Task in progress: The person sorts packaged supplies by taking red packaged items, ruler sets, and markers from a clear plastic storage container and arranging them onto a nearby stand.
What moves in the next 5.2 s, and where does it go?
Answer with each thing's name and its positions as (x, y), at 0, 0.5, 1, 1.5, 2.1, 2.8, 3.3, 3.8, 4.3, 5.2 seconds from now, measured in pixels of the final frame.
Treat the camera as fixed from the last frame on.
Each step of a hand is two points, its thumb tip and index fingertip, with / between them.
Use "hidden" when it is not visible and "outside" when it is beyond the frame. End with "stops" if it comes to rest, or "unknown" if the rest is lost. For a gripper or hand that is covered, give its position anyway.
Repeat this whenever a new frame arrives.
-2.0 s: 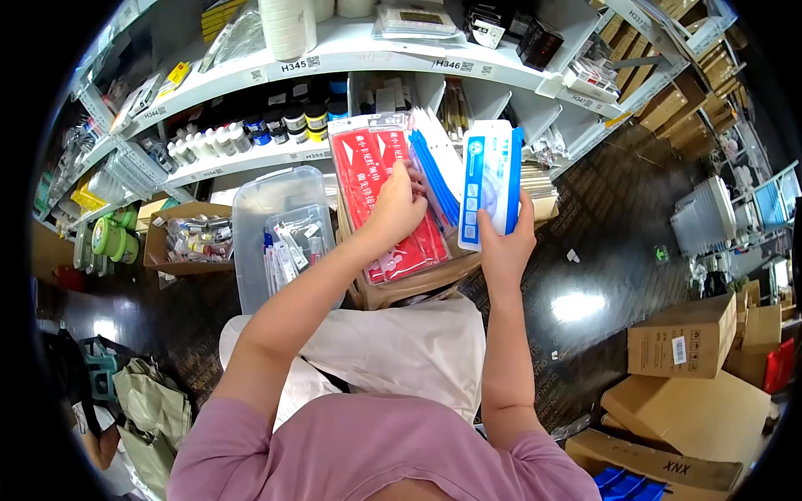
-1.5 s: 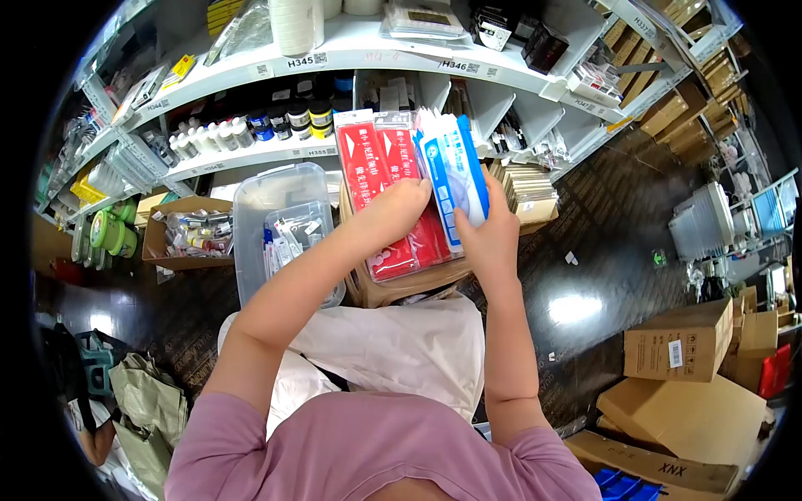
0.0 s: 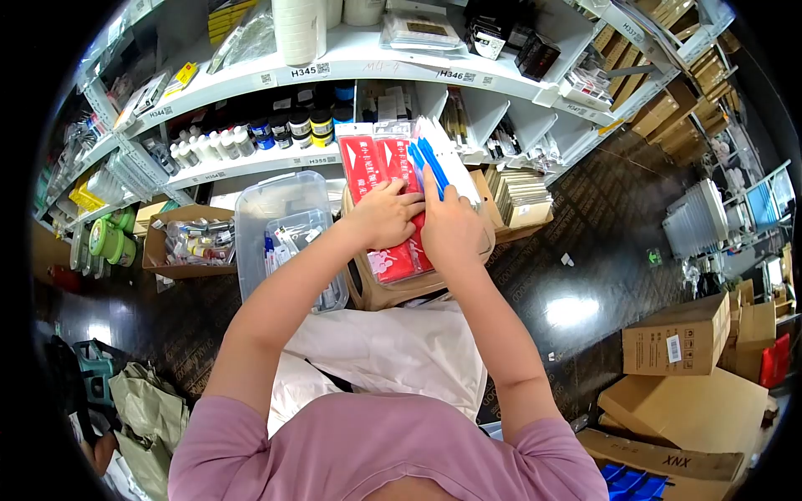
blue and white ruler set package: hidden hidden hidden hidden (395, 202) (276, 277) (275, 269) stops
stack of red scarf packages: (410, 194) (410, 194) (410, 194) (410, 194) (410, 194) (410, 194) (410, 194) (410, 194) (413, 194) (424, 180)
left hand: (412, 223)/(417, 209) (410, 226)/(417, 208) (413, 218)/(423, 202) (373, 201)/(370, 180) (403, 220)/(402, 192) (292, 278)/(289, 272) (293, 234)/(278, 226) (399, 250)/(406, 234) (397, 251)/(407, 234) (389, 256)/(398, 225)
right hand: (435, 213)/(436, 171) (435, 216)/(434, 175) (438, 205)/(441, 173) (440, 205)/(446, 203) (444, 211)/(441, 207) (437, 254)/(438, 248) (428, 257)/(426, 245) (428, 236)/(441, 234) (414, 228)/(439, 237) (447, 202)/(441, 204)

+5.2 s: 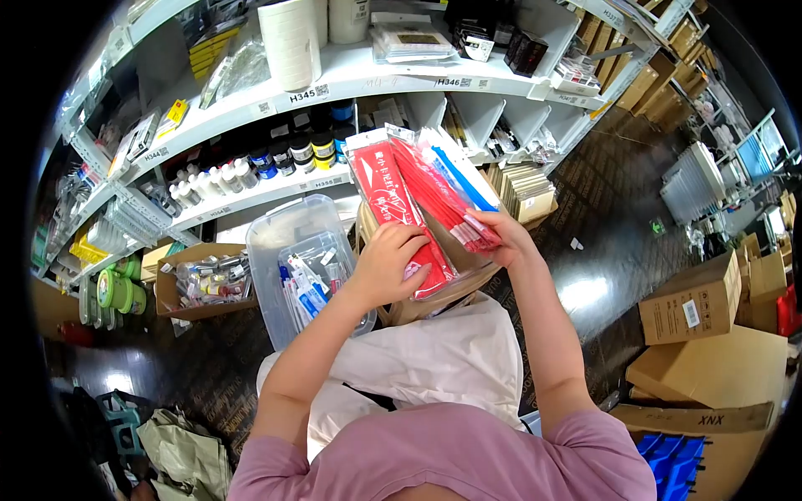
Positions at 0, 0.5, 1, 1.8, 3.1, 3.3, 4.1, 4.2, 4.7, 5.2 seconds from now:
stack of blue and white packages: (460, 173) (460, 173) (460, 173) (454, 189) (445, 171) stops
stack of red scarf packages: (442, 190) (454, 180) (420, 207) (405, 216) (406, 216) (402, 216) stops
stack of red scarf packages: (399, 215) (401, 222) (394, 232) stops
left hand: (424, 269)/(428, 238) (398, 206)/(386, 180) (414, 173)/(361, 156) (436, 230)/(435, 223) (395, 185)/(354, 156) (390, 183)/(348, 172) (384, 194)/(357, 184) (381, 194)/(354, 185) (366, 198)/(364, 191) (238, 262)/(252, 256)
right hand: (470, 209)/(463, 211) (489, 207)/(479, 206) (450, 227)/(441, 222) (492, 223)/(504, 219) (444, 229)/(447, 213) (425, 204)/(430, 180) (394, 190)/(400, 171) (397, 184)/(401, 170) (396, 194)/(415, 180) (320, 320)/(311, 307)

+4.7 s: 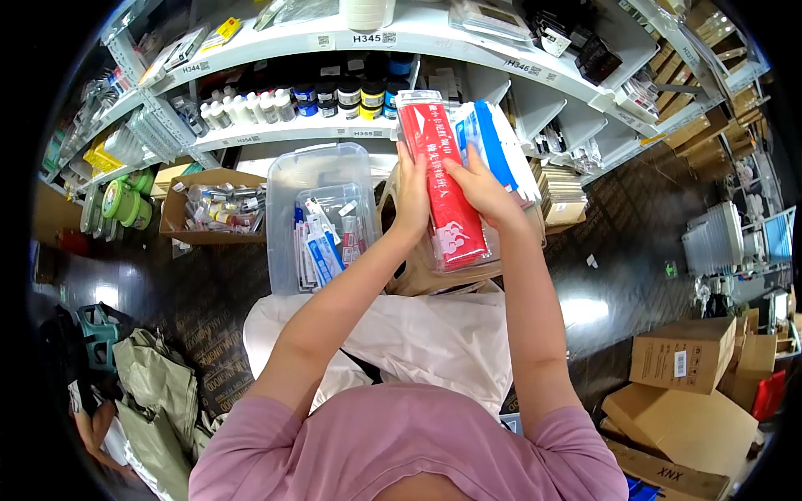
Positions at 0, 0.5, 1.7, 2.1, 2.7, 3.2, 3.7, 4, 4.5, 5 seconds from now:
blue and white ruler set package: (323, 258) (323, 258) (393, 191) (483, 139) (478, 155) hidden hidden hidden hidden hidden
bunch of clear rulers with red labels: hidden (347, 244) (347, 244) (347, 244) (347, 244) (347, 244) (347, 244) (339, 238) (333, 230) (263, 196)
left hand: (414, 155)/(409, 148) (256, 193)/(272, 190) (308, 194)/(305, 182) (449, 194)/(422, 139) (438, 186)/(407, 141) (244, 189)/(248, 188) (257, 201)/(265, 199) (257, 201)/(267, 198) (263, 197)/(271, 195) (286, 204)/(294, 198)
right hand: (446, 159)/(465, 151) (330, 271)/(324, 255) (411, 190)/(428, 161) (492, 128)/(503, 119) (477, 143)/(486, 120) (344, 297)/(333, 286) (348, 264)/(353, 264) (353, 247)/(360, 247) (339, 244)/(347, 239) (301, 182)/(289, 174)

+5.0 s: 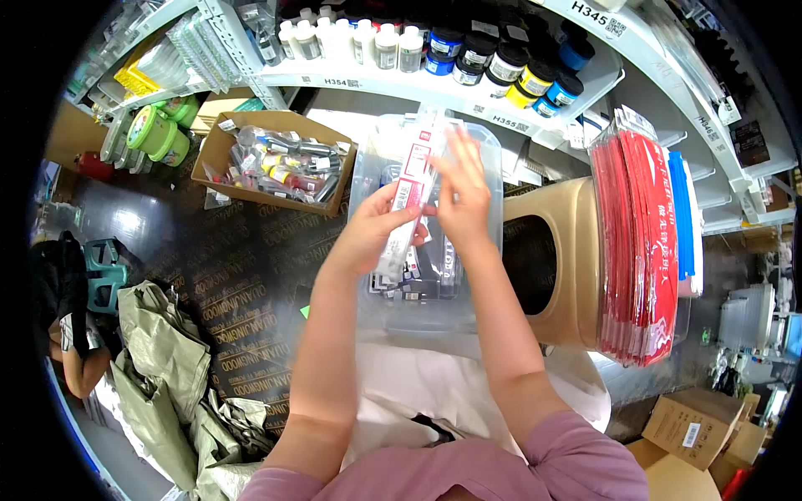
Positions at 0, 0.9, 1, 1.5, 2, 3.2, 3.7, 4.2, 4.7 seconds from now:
bunch of clear rulers with red labels: (409, 194) (418, 170) (420, 169) (407, 174) (411, 175) (370, 167) (334, 158) (338, 154) (333, 151)
clear ruler with red label: hidden (458, 147) (463, 149) (454, 191) (441, 177) (458, 185) (453, 150) (448, 159) (447, 152)
left hand: (419, 203)/(427, 193) (420, 191)/(412, 170) (421, 191)/(415, 171) (408, 190)/(412, 174) (428, 201)/(426, 176) (374, 174)/(381, 153) (341, 169)/(337, 146) (342, 166)/(344, 140) (339, 162)/(339, 138)
right hand: (444, 173)/(432, 155) (450, 181)/(437, 174) (451, 181)/(440, 176) (474, 171)/(467, 153) (465, 177)/(448, 158) (499, 152)/(521, 125) (505, 162)/(518, 142) (494, 175)/(513, 162) (480, 195)/(469, 189)

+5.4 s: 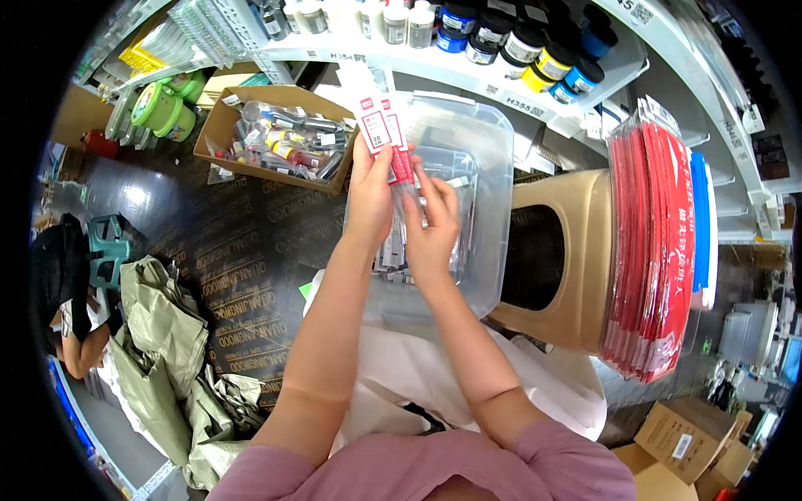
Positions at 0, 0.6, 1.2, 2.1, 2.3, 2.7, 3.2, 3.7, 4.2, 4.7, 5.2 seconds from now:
bunch of clear rulers with red labels: (386, 138) (402, 144) (366, 141) (406, 149) (397, 141) (379, 153) (373, 153) (391, 156) (398, 154) (684, 218) (732, 329)
clear ruler in plastic sleeve: (456, 234) (456, 234) (458, 215) (414, 158) hidden hidden hidden hidden hidden hidden hidden
clear packaged ruler: hidden hidden hidden hidden hidden (460, 210) (451, 207) (456, 175) (502, 160) (713, 309) (736, 374)
left hand: (386, 143)/(389, 125) (410, 157)/(412, 144) (361, 135)/(369, 115) (391, 143)/(390, 123) (405, 156)/(400, 130) (385, 151)/(381, 130) (379, 157)/(374, 133) (396, 160)/(390, 134) (435, 176)/(417, 148) (702, 278)/(690, 211) (740, 300)/(737, 285)
right hand: (411, 197)/(422, 170) (408, 204)/(421, 176) (444, 236)/(454, 236) (421, 191)/(426, 165) (410, 195)/(420, 166) (441, 231)/(461, 222) (446, 230)/(451, 226) (455, 193)/(459, 185) (480, 198)/(481, 188) (670, 358)/(640, 339) (711, 385)/(731, 357)

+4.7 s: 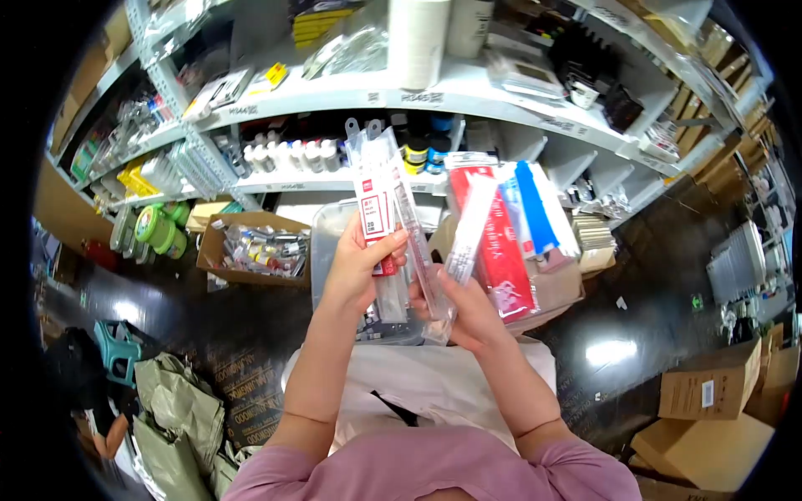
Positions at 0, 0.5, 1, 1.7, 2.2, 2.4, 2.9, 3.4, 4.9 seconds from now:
bunch of clear rulers with red labels: (377, 219) (527, 250) (582, 230) (592, 259) (587, 265) (590, 263) (585, 266) (587, 253) hidden
clear packaged ruler: (465, 244) (581, 279) (616, 275) (619, 242) (634, 245) (640, 245) (649, 244) (612, 249) (517, 231)
left hand: (403, 233)/(392, 214) (513, 230)/(521, 224) (591, 249)/(585, 230) (591, 271)/(599, 219) (585, 266)/(593, 225) (591, 268)/(599, 233) (589, 260)/(591, 232) (596, 255)/(592, 233) (491, 215)/(465, 185)
right hand: (434, 275)/(418, 275) (542, 294)/(556, 270) (579, 298)/(593, 273) (593, 266)/(603, 249) (607, 262)/(605, 247) (613, 257)/(607, 249) (620, 253)/(617, 242) (594, 263)/(594, 246) (528, 261)/(536, 239)

